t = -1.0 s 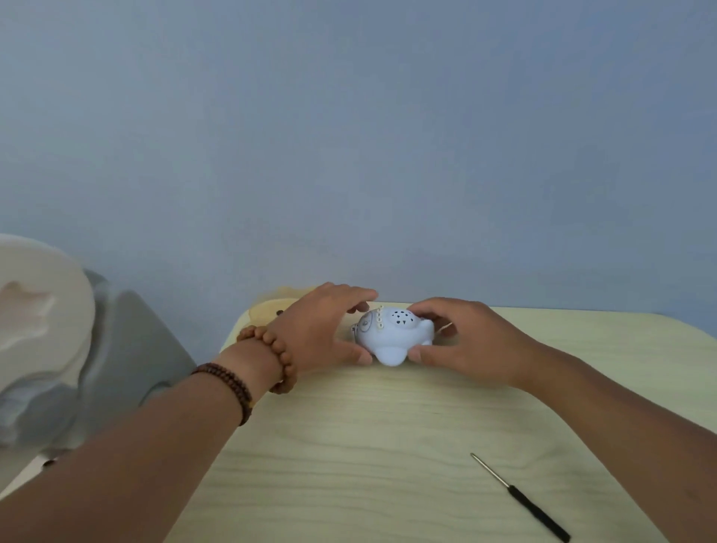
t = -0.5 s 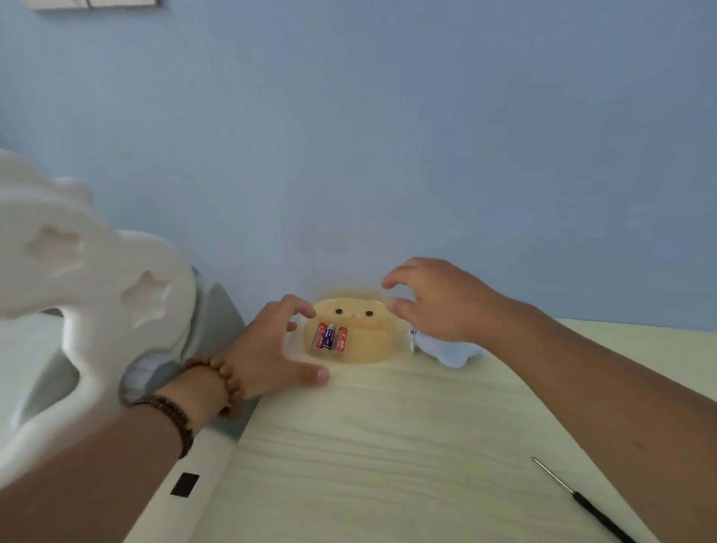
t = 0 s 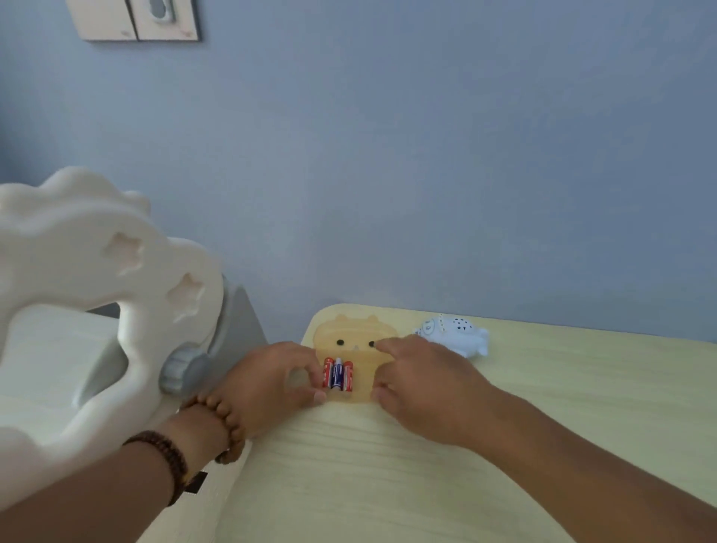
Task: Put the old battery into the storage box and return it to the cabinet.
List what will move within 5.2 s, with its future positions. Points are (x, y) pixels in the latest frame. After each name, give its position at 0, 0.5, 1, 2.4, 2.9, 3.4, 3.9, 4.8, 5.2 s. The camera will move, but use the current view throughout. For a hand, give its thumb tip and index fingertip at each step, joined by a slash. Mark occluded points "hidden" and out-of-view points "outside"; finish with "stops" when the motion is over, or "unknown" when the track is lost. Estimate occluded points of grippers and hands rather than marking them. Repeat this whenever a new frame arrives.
translucent yellow bear storage box with batteries: (353, 372) outside outside outside outside outside (405, 445) hidden hidden
small black-handled screwdriver: (572, 485) (572, 485) (572, 485) (572, 485) (572, 485) (571, 465) (567, 478) (696, 24) hidden
left hand: (324, 398)/(317, 386) outside outside/(366, 485) outside/(410, 490) outside/(412, 472) outside/(401, 465) (382, 526)/(400, 422) outside unknown
right hand: (377, 380)/(382, 390) outside (454, 436)/(452, 394) outside/(433, 493) (527, 496)/(508, 430) (578, 475)/(585, 489) (563, 501)/(573, 502) outside unknown

